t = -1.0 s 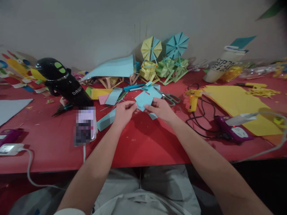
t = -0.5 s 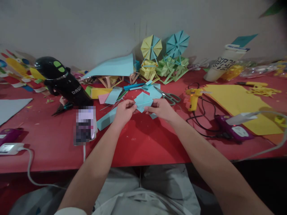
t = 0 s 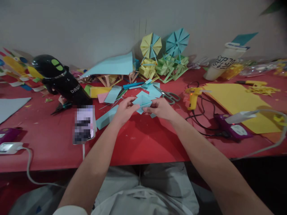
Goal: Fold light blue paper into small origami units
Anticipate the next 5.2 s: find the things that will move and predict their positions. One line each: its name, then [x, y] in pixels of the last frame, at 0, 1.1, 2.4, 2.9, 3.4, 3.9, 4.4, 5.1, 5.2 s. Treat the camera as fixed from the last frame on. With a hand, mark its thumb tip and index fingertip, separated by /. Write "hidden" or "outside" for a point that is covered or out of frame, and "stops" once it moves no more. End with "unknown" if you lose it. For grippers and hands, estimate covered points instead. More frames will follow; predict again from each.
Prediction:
left hand: [140, 106]/[139, 101] [142, 105]/[138, 106] [130, 98]/[132, 96] [138, 102]/[133, 93] [139, 106]/[133, 96] [139, 107]/[136, 98] [141, 108]/[137, 98] stops
right hand: [142, 111]/[146, 111] [144, 101]/[147, 108] [144, 101]/[146, 99] [139, 106]/[146, 106] [141, 106]/[139, 95] [141, 106]/[139, 100] [142, 106]/[143, 101] [141, 107]/[140, 106] [141, 107]/[140, 106]

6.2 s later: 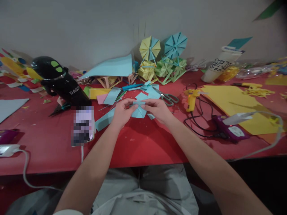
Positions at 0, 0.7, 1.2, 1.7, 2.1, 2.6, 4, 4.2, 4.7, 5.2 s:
small light blue folded paper: [139, 104] [139, 107] [139, 105] [139, 104] [139, 104] [139, 106] [140, 112] stops
left hand: [139, 105]/[138, 103] [138, 105]/[137, 105] [139, 108]/[138, 103] [139, 106]/[136, 100] [140, 105]/[138, 101] [136, 107]/[138, 104] [136, 113]/[140, 112] [136, 113]/[140, 112] [136, 113]/[138, 113] [135, 114]/[136, 113]
right hand: [141, 106]/[139, 103] [145, 107]/[140, 105] [140, 108]/[143, 103] [139, 108]/[145, 100] [140, 108]/[142, 101] [143, 106]/[139, 106] [144, 113]/[141, 112] [146, 114]/[142, 114] stops

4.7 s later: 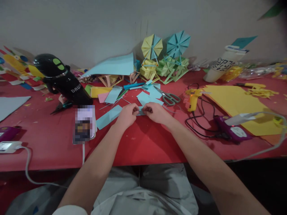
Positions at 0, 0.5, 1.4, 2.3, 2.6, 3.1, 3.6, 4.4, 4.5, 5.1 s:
small light blue folded paper: [141, 111] [141, 111] [141, 110] [140, 109] [141, 110] [140, 107] [143, 107] [143, 105] [143, 105] [143, 111]
left hand: [137, 112]/[139, 112] [137, 113]/[138, 112] [139, 112]/[142, 111] [137, 105]/[140, 107] [136, 107]/[139, 109] [136, 103]/[137, 105] [142, 105]/[143, 103] [143, 111]/[146, 100] [143, 109]/[146, 101] [144, 107]/[140, 110]
right hand: [147, 112]/[143, 113] [148, 112]/[143, 112] [145, 109]/[141, 111] [143, 106]/[143, 108] [141, 107]/[142, 110] [142, 103]/[144, 103] [143, 101]/[147, 110] [146, 109]/[150, 111] [147, 107]/[150, 110] [144, 107]/[144, 110]

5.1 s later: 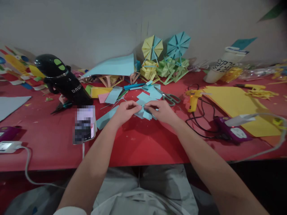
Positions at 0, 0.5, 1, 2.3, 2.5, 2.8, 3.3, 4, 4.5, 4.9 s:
left hand: [144, 107]/[140, 111] [145, 110]/[141, 113] [146, 113]/[143, 115] [143, 108]/[142, 107] [139, 105]/[139, 105] [137, 103]/[137, 104] [141, 105]/[141, 104] [140, 106]/[141, 107] stops
right hand: [144, 108]/[144, 111] [144, 107]/[151, 114] [143, 109]/[151, 116] [146, 100]/[151, 108] [147, 99]/[149, 104] [144, 105]/[146, 105] [143, 106]/[147, 108] [141, 108]/[143, 105] [141, 107]/[144, 108] [142, 108]/[146, 109]

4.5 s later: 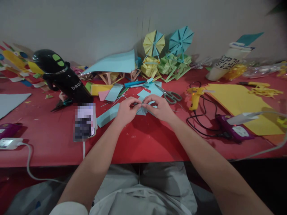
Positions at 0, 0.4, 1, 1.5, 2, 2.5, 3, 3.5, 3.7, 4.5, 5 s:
small light blue folded paper: [142, 109] [143, 109] [142, 107] [142, 107] [142, 107] [142, 106] [141, 106] [141, 105] [139, 105] [140, 103] [141, 103]
left hand: [141, 105]/[142, 105] [142, 105]/[143, 105] [141, 105]/[141, 104] [142, 105]/[140, 105] [141, 106]/[141, 105] [140, 106]/[139, 105] [139, 106]/[137, 101] [141, 102]/[139, 99] [140, 101]/[138, 99] [141, 104]/[142, 96] [141, 100]/[143, 98]

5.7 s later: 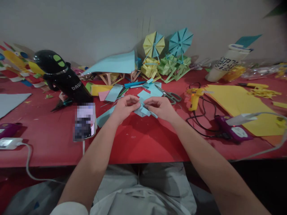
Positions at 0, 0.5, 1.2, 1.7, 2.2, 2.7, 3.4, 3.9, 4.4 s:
small light blue folded paper: [142, 109] [145, 116] [146, 120] [145, 119] [144, 117] [145, 117] [146, 110] stops
left hand: [142, 105]/[140, 103] [145, 111]/[143, 110] [146, 115]/[141, 106] [145, 112]/[143, 108] [145, 111]/[142, 109] [145, 113]/[141, 111] [144, 108]/[142, 107] [145, 108]/[142, 106] [141, 106]/[141, 105]
right hand: [144, 107]/[142, 106] [144, 111]/[144, 112] [143, 111]/[147, 116] [143, 110]/[148, 114] [143, 109]/[147, 113] [143, 110]/[146, 113] [146, 101]/[150, 106] stops

